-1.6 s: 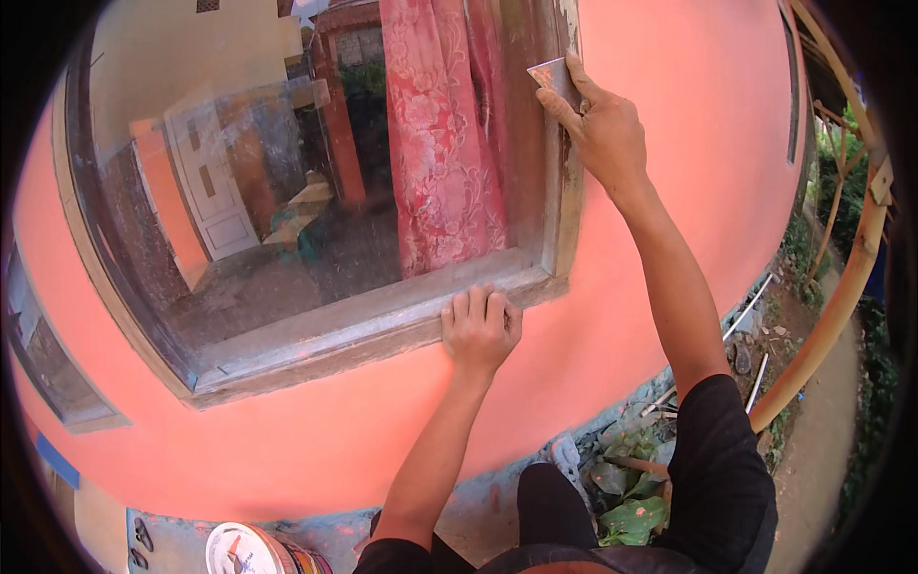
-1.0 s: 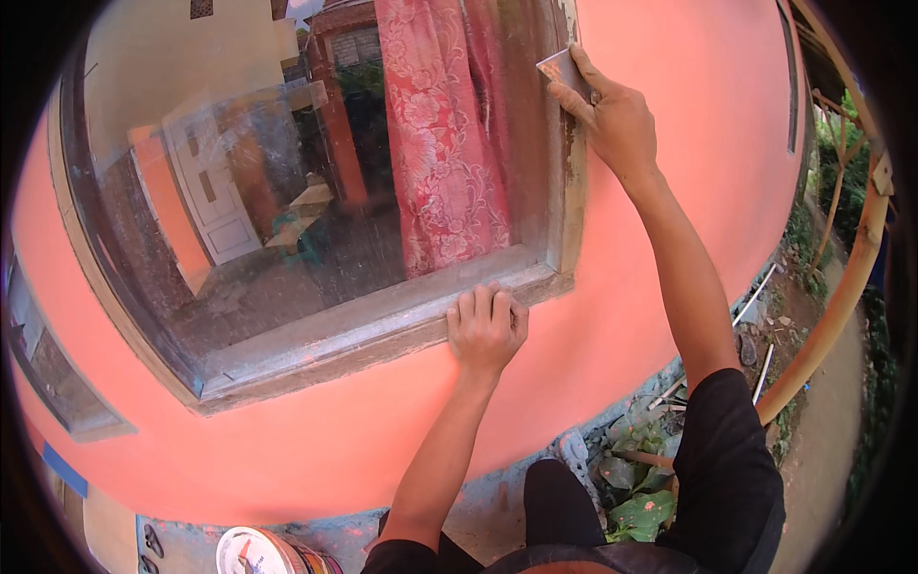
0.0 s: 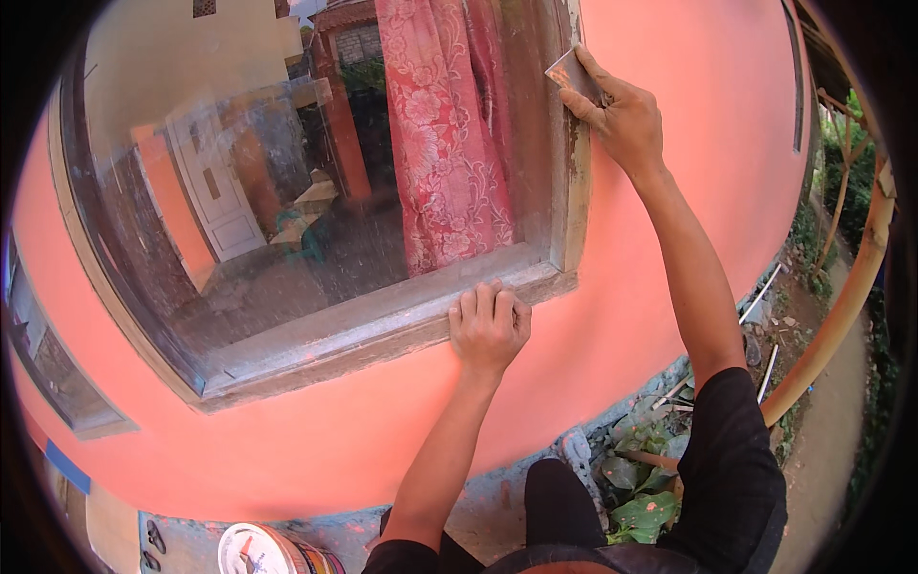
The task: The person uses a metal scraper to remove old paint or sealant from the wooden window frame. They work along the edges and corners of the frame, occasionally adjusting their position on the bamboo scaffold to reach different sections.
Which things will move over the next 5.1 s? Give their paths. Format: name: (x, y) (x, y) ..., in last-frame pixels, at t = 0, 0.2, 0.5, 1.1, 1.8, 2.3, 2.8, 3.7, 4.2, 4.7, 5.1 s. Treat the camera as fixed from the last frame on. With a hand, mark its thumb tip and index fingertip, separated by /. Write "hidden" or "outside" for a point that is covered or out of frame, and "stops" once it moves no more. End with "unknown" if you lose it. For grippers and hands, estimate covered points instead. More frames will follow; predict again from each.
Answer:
metal scraper: (571, 72) (572, 78) (570, 73) (569, 58) (572, 45) (570, 50) (565, 55) (566, 42) (572, 56) (576, 48) (585, 126)
right hand: (558, 98)/(577, 55) (561, 104)/(578, 58) (558, 100)/(578, 56) (555, 85)/(578, 46) (554, 71)/(579, 33) (554, 70)/(578, 33) (553, 71)/(577, 34) (554, 63)/(577, 27) (559, 75)/(582, 40) (562, 73)/(582, 33) (572, 148)/(597, 102)

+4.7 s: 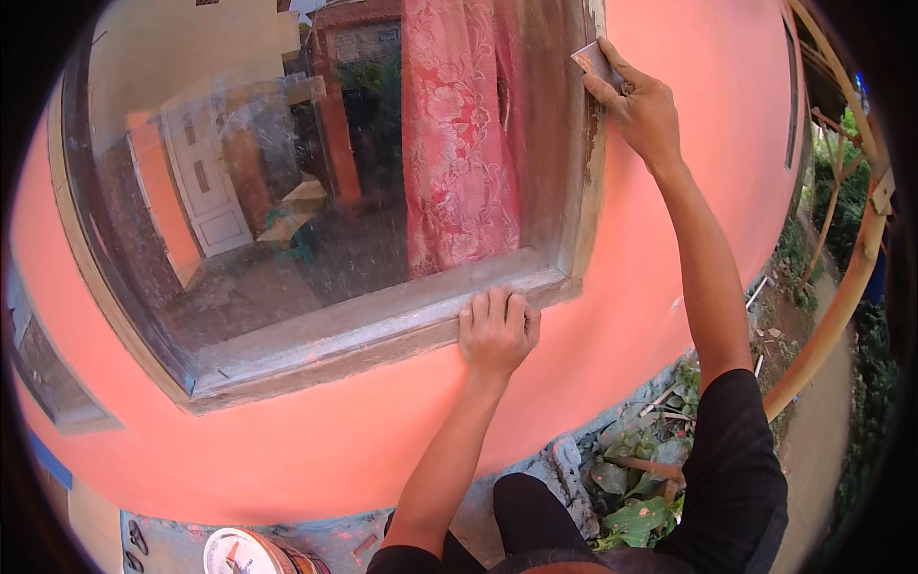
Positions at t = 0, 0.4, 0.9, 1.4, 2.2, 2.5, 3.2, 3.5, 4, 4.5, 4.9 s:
metal scraper: (594, 60) (598, 137) (591, 136) (583, 128) (583, 112) (582, 102) (582, 81) (583, 71) stops
right hand: (580, 83)/(600, 46) (585, 157)/(610, 114) (579, 157)/(603, 130) (575, 145)/(596, 119) (574, 128)/(595, 106) (574, 118)/(595, 97) (576, 100)/(594, 79) (577, 88)/(595, 69) stops

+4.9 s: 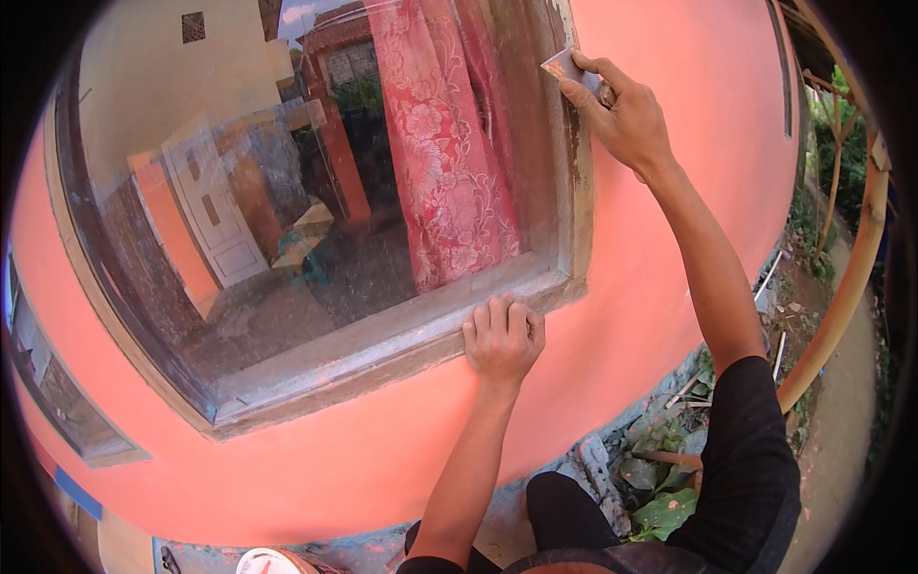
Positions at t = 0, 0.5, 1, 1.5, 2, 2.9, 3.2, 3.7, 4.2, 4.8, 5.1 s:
metal scraper: (565, 67) (564, 68) (565, 58) (564, 56) (563, 56) (566, 60) (565, 58) (568, 50) (564, 49) (567, 124) (567, 123)
right hand: (561, 84)/(579, 63) (560, 84)/(579, 63) (559, 79)/(580, 56) (562, 77)/(579, 57) (560, 77)/(575, 56) (561, 80)/(578, 57) (559, 76)/(577, 53) (562, 71)/(578, 52) (559, 66)/(576, 44) (564, 145)/(580, 110) (562, 151)/(580, 117)

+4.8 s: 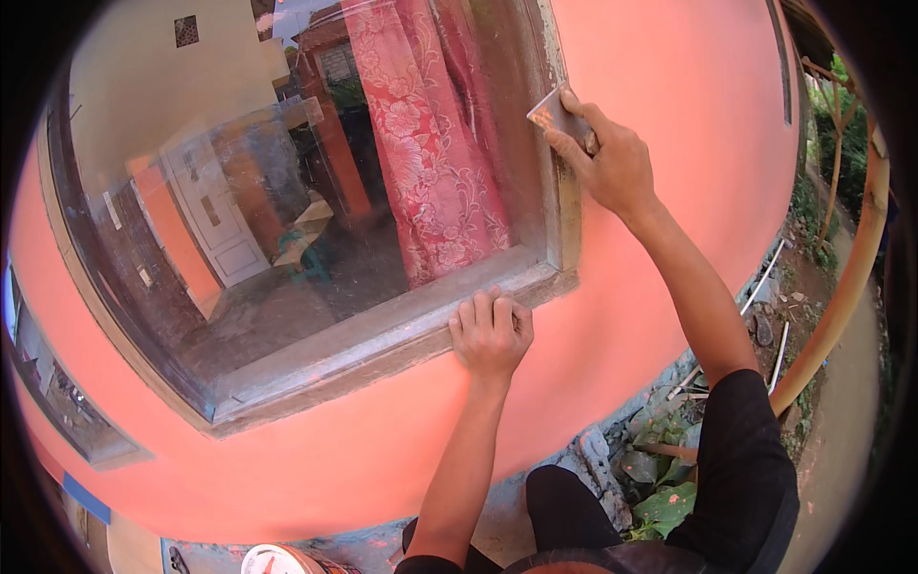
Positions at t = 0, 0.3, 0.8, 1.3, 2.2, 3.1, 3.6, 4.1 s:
metal scraper: (554, 113) (553, 112) (555, 97) (556, 97) (557, 101) (553, 98) (555, 72) (529, 312)
right hand: (551, 135)/(567, 98) (549, 141)/(567, 105) (550, 125)/(568, 92) (550, 118)/(566, 83) (553, 128)/(568, 93) (547, 119)/(565, 88) (545, 106)/(562, 74) (547, 351)/(528, 293)

